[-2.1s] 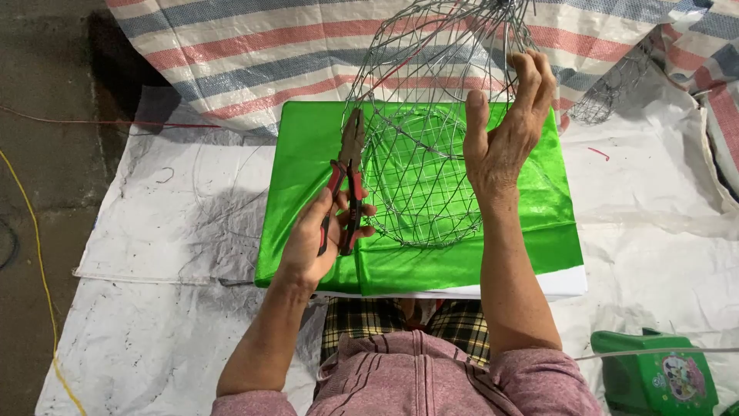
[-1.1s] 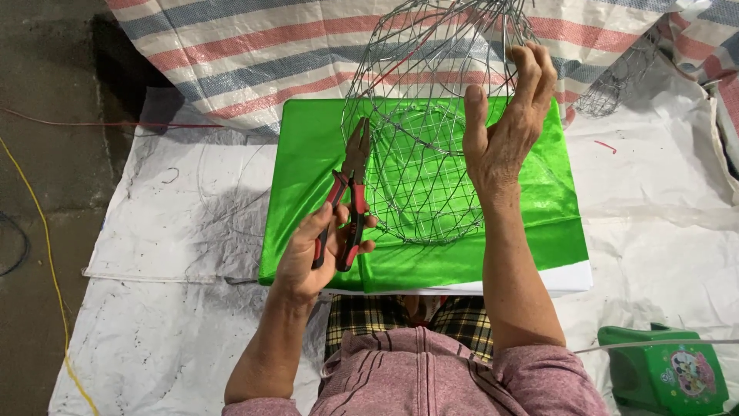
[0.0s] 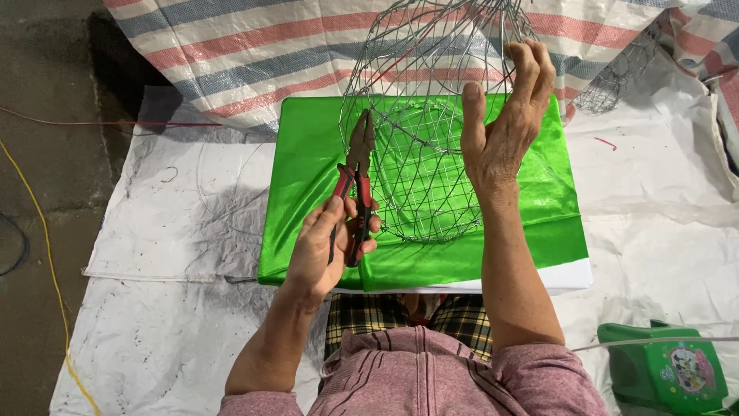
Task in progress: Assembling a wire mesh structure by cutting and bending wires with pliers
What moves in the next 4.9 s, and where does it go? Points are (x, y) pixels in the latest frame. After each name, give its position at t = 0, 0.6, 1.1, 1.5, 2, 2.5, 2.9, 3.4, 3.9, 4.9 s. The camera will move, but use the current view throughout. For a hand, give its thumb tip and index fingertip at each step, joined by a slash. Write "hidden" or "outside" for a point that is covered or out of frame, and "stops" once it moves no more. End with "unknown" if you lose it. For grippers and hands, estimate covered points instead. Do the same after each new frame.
red and black pliers: (354, 176) (348, 191) (351, 187) (351, 190) (327, 220) (348, 227) (421, 244) (421, 238) (401, 224) (403, 233)
wire mesh basket: (433, 116) (432, 114) (432, 115) (432, 114) (432, 117) (422, 122) stops
left hand: (338, 201)/(350, 213) (326, 212)/(344, 225) (336, 210)/(349, 222) (337, 215)/(347, 230) (322, 244)/(329, 255) (324, 245)/(359, 269) (388, 261)/(415, 284) (402, 175)/(373, 141) (371, 165)/(378, 174) (380, 168)/(363, 138)
right hand: (474, 79)/(506, 45) (476, 79)/(508, 44) (473, 78)/(506, 44) (475, 80)/(508, 45) (473, 93)/(542, 49) (350, 258)/(355, 211) (398, 252)/(393, 266) (413, 253)/(403, 264) (387, 245)/(382, 254) (390, 250)/(383, 248)

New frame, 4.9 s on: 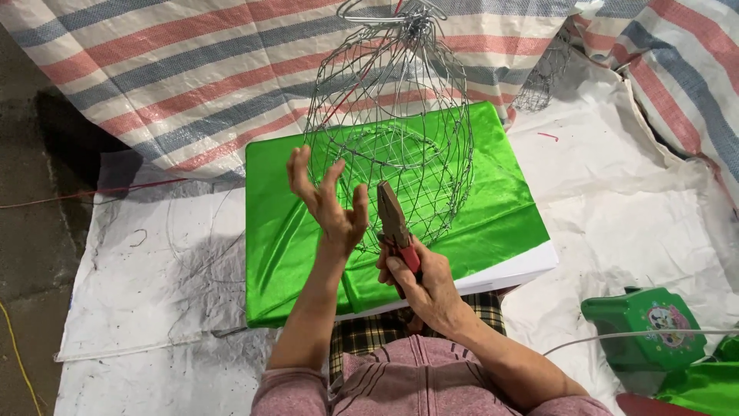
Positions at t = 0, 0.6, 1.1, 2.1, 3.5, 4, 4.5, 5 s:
red and black pliers: (398, 240) (428, 240) (418, 234) (428, 230) (460, 195) (445, 192) (474, 176) (501, 113)
wire mesh basket: (390, 134) (388, 133) (387, 133) (390, 130) (392, 135) (394, 136) (387, 115) (385, 113)
left hand: (364, 185)/(342, 160) (363, 156)/(363, 135) (361, 159)/(373, 138) (367, 165)/(376, 140) (328, 92)/(327, 76) (305, 67)/(323, 87) (265, 63)/(293, 74) (297, 126)/(321, 114)
right hand: (389, 258)/(382, 258) (413, 244)/(412, 237) (401, 239)/(402, 231) (410, 232)/(415, 220) (445, 208)/(433, 197) (430, 204)/(422, 194) (453, 191)/(445, 178) (486, 125)/(477, 123)

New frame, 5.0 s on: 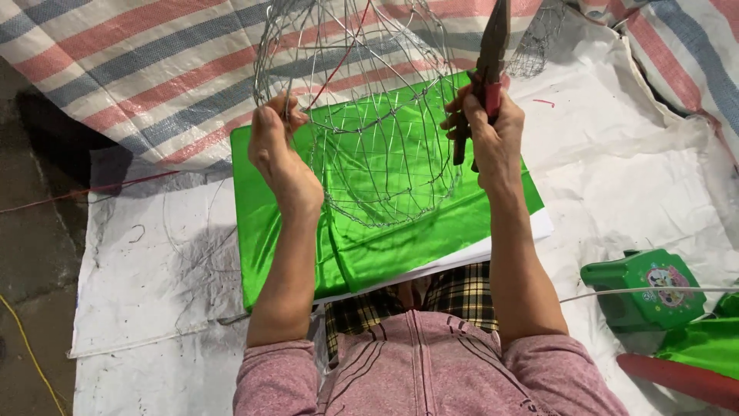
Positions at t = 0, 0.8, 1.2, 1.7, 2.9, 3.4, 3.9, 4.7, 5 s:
red and black pliers: (485, 83) (476, 136) (470, 169) (471, 163) (481, 154) (484, 149) (461, 162) (472, 155) (479, 149)
wire mesh basket: (358, 92) (370, 102) (370, 98) (374, 93) (370, 95) stops
left hand: (264, 113)/(291, 98) (360, 135)/(325, 108) (430, 117)/(422, 81) (433, 113)/(434, 81) (428, 113)/(433, 81) (415, 112)/(408, 96) (411, 112)/(406, 107) stops
right hand: (469, 97)/(460, 96) (465, 154)/(469, 153) (458, 186)/(464, 182) (473, 188)/(466, 173) (467, 178)/(475, 163) (471, 176)/(480, 165) (457, 190)/(462, 178) (463, 180)/(472, 170) (469, 175)/(476, 167)

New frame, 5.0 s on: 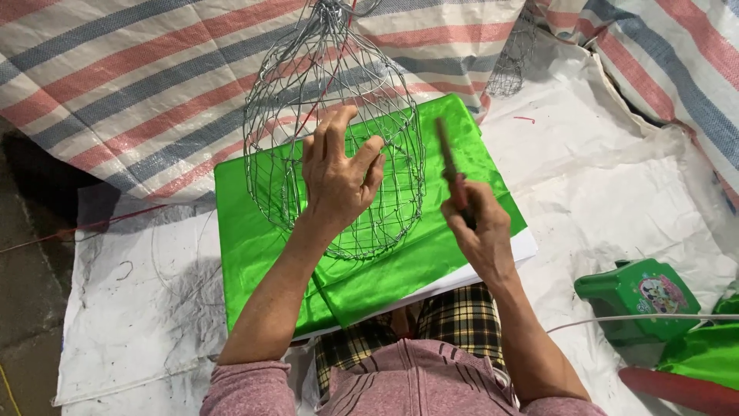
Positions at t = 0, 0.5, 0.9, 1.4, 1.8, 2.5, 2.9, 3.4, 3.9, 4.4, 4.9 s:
red and black pliers: (454, 179) (455, 184) (446, 200) (416, 212) (411, 205) (416, 199) (412, 202) (383, 243) (367, 229) (366, 220) (376, 213)
wire mesh basket: (336, 138) (336, 138) (334, 139) (328, 145) (321, 146) (317, 147) (316, 149) (309, 153) (305, 156) (310, 153) (313, 152)
left hand: (379, 151)/(376, 146) (376, 149)/(375, 142) (346, 164)/(329, 137) (345, 177)/(331, 156) (345, 178)/(334, 161) (342, 180)/(334, 164) (342, 180)/(334, 165) (337, 186)/(331, 160) (328, 183)/(312, 157) (330, 179)/(318, 157) (329, 176)/(323, 157)
right hand: (445, 205)/(452, 197) (447, 212)/(455, 201) (457, 225)/(445, 216) (419, 237)/(413, 229) (410, 235)/(413, 227) (419, 226)/(419, 212) (411, 230)/(412, 221) (381, 273)/(372, 266) (366, 255)/(358, 248) (360, 243)/(353, 236) (369, 240)/(369, 235)

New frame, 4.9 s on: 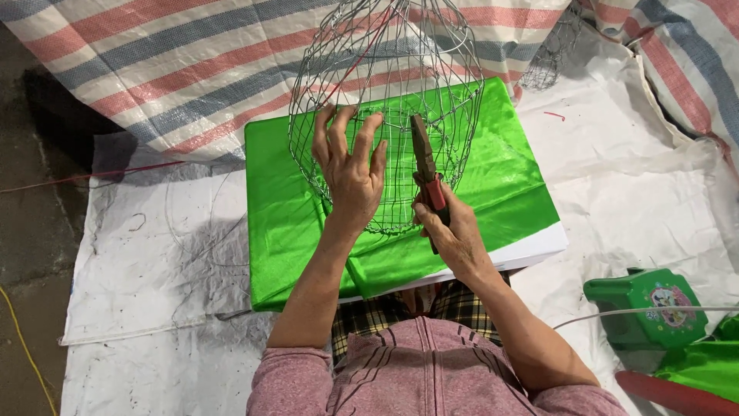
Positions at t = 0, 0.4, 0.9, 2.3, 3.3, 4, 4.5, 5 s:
red and black pliers: (427, 179) (421, 206) (400, 193) (399, 205) (367, 218) (370, 196) (364, 190) (359, 184)
left hand: (383, 138)/(383, 117) (378, 142)/(370, 112) (372, 139)/(368, 112) (366, 138)/(364, 111) (374, 259)/(384, 235) (373, 234)/(385, 218) (365, 228)/(374, 222) (360, 218)/(365, 229)
right hand: (418, 205)/(416, 201) (414, 231)/(406, 222) (393, 213)/(382, 199) (393, 233)/(396, 217) (433, 191)/(437, 144) (430, 44)/(456, 0) (428, 47)/(448, 8) (427, 48)/(446, 6)

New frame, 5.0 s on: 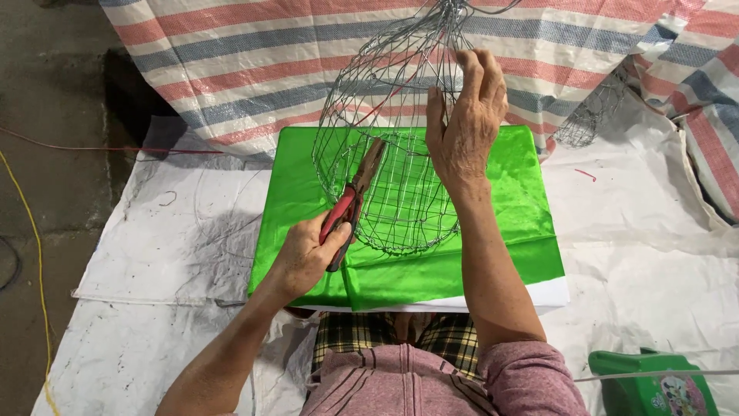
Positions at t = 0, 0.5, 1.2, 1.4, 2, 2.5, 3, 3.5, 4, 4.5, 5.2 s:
red and black pliers: (352, 198) (354, 188) (354, 187) (354, 187) (354, 190) (346, 188) (347, 187) (331, 195) (329, 180) (330, 176) (313, 183)
left hand: (346, 229)/(349, 240) (350, 224)/(352, 230) (346, 213)/(351, 194) (346, 214)/(352, 198) (342, 230)/(348, 199) (338, 222)/(337, 209) (338, 219)/(336, 210) (327, 229)/(327, 222) (324, 212)/(324, 207) (323, 207)/(319, 200) (311, 215)/(316, 203)
right hand: (435, 88)/(456, 54) (436, 87)/(457, 54) (418, 87)/(463, 44) (419, 86)/(464, 43) (421, 85)/(465, 43) (423, 85)/(464, 45) stops

